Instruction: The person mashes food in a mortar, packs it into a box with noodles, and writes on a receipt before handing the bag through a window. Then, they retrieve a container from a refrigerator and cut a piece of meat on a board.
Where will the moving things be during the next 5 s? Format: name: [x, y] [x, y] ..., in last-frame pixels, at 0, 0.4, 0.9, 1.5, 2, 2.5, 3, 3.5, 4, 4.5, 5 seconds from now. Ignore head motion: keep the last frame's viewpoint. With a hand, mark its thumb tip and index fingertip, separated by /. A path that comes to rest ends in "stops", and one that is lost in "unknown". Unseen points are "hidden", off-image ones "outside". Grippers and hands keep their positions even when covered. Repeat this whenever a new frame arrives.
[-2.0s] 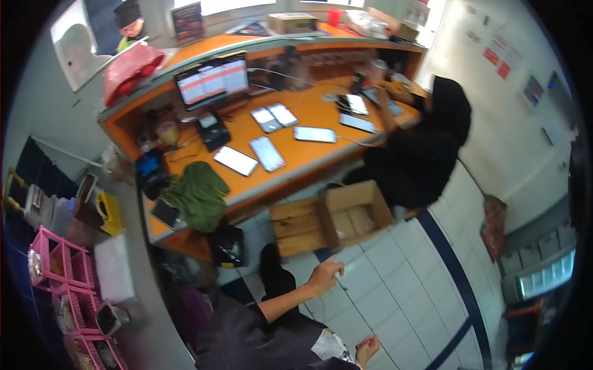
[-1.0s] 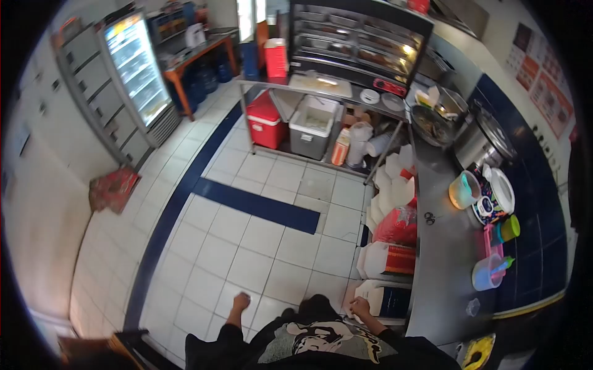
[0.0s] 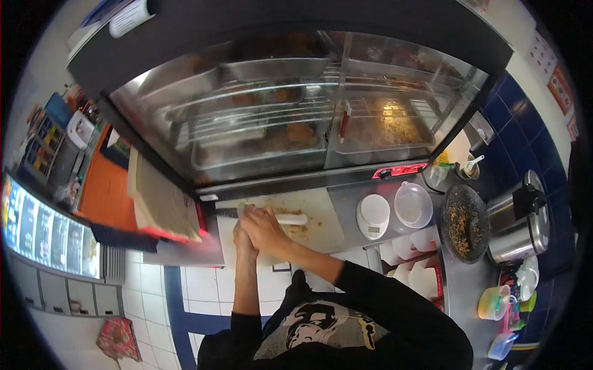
dark stone pestle: [471, 233] [471, 233] [471, 233] [471, 233] [473, 233] [473, 229] [479, 234] [512, 205] [483, 208] [483, 218] [481, 208]
sliding glass door of food warmer: [398, 102] [398, 102] [406, 107] [352, 110] stops
left hand: [246, 214]/[253, 206] [241, 186]/[284, 164] [287, 179]/[306, 168] [463, 189]/[467, 177] [343, 110]/[341, 102] [410, 135]/[399, 120] [474, 211]/[477, 195] [470, 200]/[472, 183] [458, 192]/[461, 180] [461, 197]/[463, 189] [461, 194]/[462, 186]
right hand: [251, 229]/[250, 227] [268, 245]/[264, 237] [431, 135]/[446, 117] [426, 180]/[426, 163] [474, 239]/[481, 235] [477, 231]/[478, 234] [482, 233]/[484, 235] [514, 202]/[516, 202] [485, 207]/[488, 205] [484, 217]/[487, 215] [482, 206]/[485, 206]

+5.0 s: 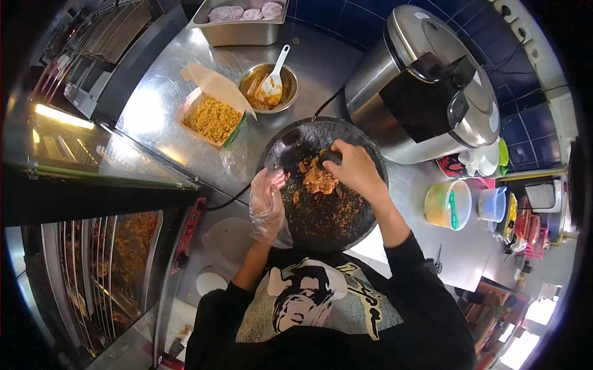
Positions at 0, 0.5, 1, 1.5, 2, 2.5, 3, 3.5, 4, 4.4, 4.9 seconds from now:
piece of fried chicken: [320, 179] [320, 179] [319, 178] [332, 177] [319, 172] [227, 120] [226, 125] [226, 125] [226, 125] [228, 118] [230, 124]
dark stone pestle: [331, 159] [323, 178] [331, 175] [395, 177] [381, 184] [351, 196] [340, 191] stops
left hand: [276, 186]/[266, 170] [273, 187]/[262, 169] [316, 209]/[300, 158] [335, 196]/[356, 169] [329, 180]/[329, 173] [236, 127]/[223, 106] [263, 271]/[280, 250] [241, 200]/[242, 186] [270, 130]/[272, 126] [228, 118]/[216, 110] [223, 130]/[219, 115]
right hand: [329, 162]/[336, 149] [322, 184]/[329, 170] [330, 181]/[335, 166] [393, 183]/[398, 177] [384, 186]/[386, 181] [349, 199]/[356, 184] [287, 248]/[286, 246] [303, 234]/[300, 232] [355, 203]/[352, 199] [342, 184]/[339, 181] [352, 186]/[349, 183]

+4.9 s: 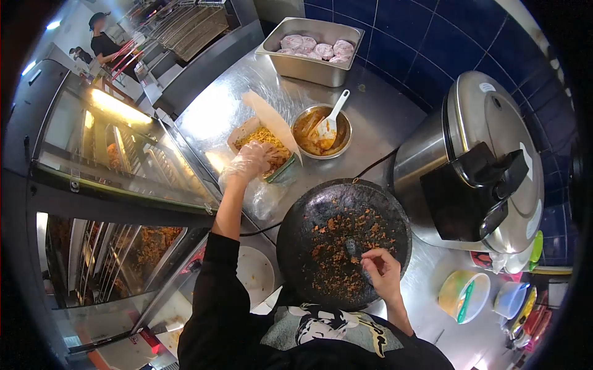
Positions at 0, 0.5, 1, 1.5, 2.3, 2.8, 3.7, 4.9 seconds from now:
piece of fried chicken: [276, 161] [276, 161] [226, 206] hidden hidden hidden hidden hidden
left hand: [267, 166]/[268, 150] [273, 170]/[271, 165] [218, 318]/[238, 302] outside/[183, 356] [169, 366]/[175, 357] [175, 364]/[179, 357] outside/[159, 354] outside/[142, 351]
right hand: [367, 261]/[364, 257] [359, 264]/[357, 260] [246, 305]/[245, 302] [195, 343]/[188, 341] [164, 358]/[162, 357] [174, 358]/[171, 359] [160, 352]/[158, 351] [158, 335]/[152, 335]

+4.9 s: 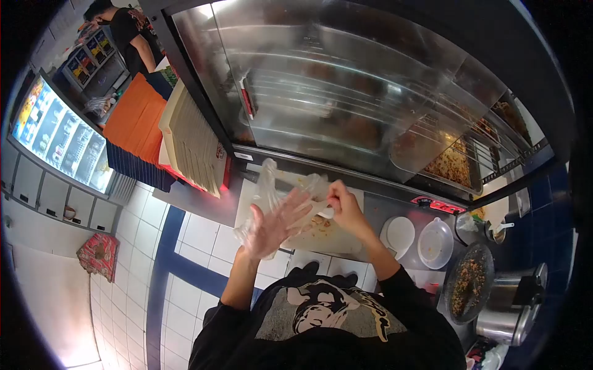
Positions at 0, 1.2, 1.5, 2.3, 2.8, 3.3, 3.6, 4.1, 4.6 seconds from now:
paper takeaway box with noodles: [486, 216] [486, 216] [486, 216] [486, 216] [486, 216] [486, 216] [486, 216] [486, 216] [485, 204]
sliding glass door of food warmer: [357, 92] [357, 92] [357, 92] [357, 92] [357, 92] [377, 106] [445, 125] [471, 149] [471, 149]
white-handled kitchen knife: [316, 210] [287, 194] [286, 188] [297, 198] stops
white paper receipt: hidden hidden hidden hidden hidden outside [362, 102] [483, 212] [490, 260]
left hand: [248, 206]/[297, 189] [273, 249]/[282, 242] [286, 215]/[294, 211] [300, 238]/[291, 225] [279, 179]/[269, 157] outside [354, 137]/[314, 91] [480, 227]/[487, 207] [488, 185]/[485, 181]
right hand: [330, 200]/[329, 193] [306, 208]/[307, 196] [307, 210]/[309, 194] [279, 201]/[276, 193] [337, 180]/[307, 164] [390, 122]/[408, 93] [465, 148]/[492, 137] [510, 200]/[521, 182] [498, 250]/[499, 245]

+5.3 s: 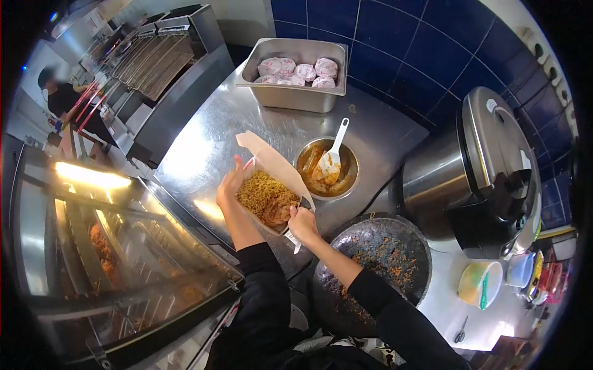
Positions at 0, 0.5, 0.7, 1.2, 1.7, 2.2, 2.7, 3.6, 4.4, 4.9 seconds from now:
paper takeaway box with noodles: [269, 192] [255, 185] [255, 152] [442, 363] outside [519, 324] [520, 312] stops
piece of fried chicken: [280, 210] [272, 200] [285, 153] [436, 347] outside [516, 323] [517, 309] [521, 312] stops
white paper receipt: [294, 240] [303, 243] [352, 240] outside hidden hidden [527, 324] stops
pink striped pen: hidden hidden hidden hidden hidden [530, 313] [530, 313] [527, 314] [523, 322] [518, 327]
left hand: [234, 154]/[238, 168] [212, 142]/[220, 149] [165, 115]/[188, 125] [423, 359]/[426, 333] [487, 359]/[482, 358] [520, 322]/[517, 320] [520, 315]/[515, 310] [514, 329]/[518, 325] stops
right hand: [290, 205]/[295, 216] [288, 199]/[295, 205] [329, 151]/[323, 138] [466, 364]/[468, 347] outside [513, 344]/[517, 341] [518, 319]/[521, 317] [526, 315]/[527, 314] [521, 322]/[521, 321] [517, 325]/[518, 324]

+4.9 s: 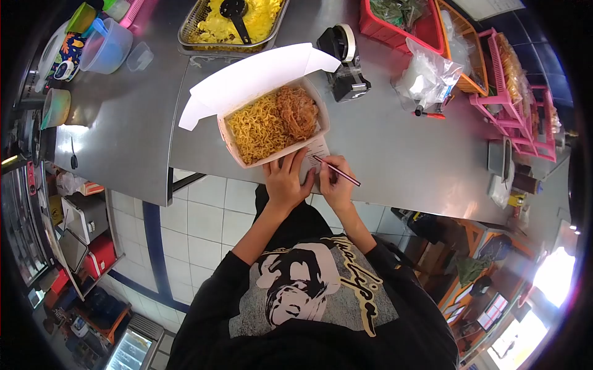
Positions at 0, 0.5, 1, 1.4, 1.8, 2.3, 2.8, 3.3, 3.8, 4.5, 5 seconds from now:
paper takeaway box with noodles: [271, 119] [271, 119] [271, 119] [271, 119] [271, 119] [271, 119] [270, 116] [273, 125] [281, 132] stops
white paper receipt: [316, 154] [316, 152] [315, 154] [316, 155] [309, 156] [300, 158] stops
pink striped pen: [337, 171] [330, 174] [338, 175] [345, 173] [340, 178] [359, 173] [344, 106] stops
right hand: [323, 163]/[327, 159] [319, 166]/[322, 164] [322, 165]/[327, 164] [327, 165]/[331, 165] [324, 168]/[328, 169] [346, 159]/[349, 155] [325, 62]/[316, 35] [319, 89]/[305, 71] [331, 124]/[317, 102] [317, 152]/[279, 107] [313, 154]/[281, 132]

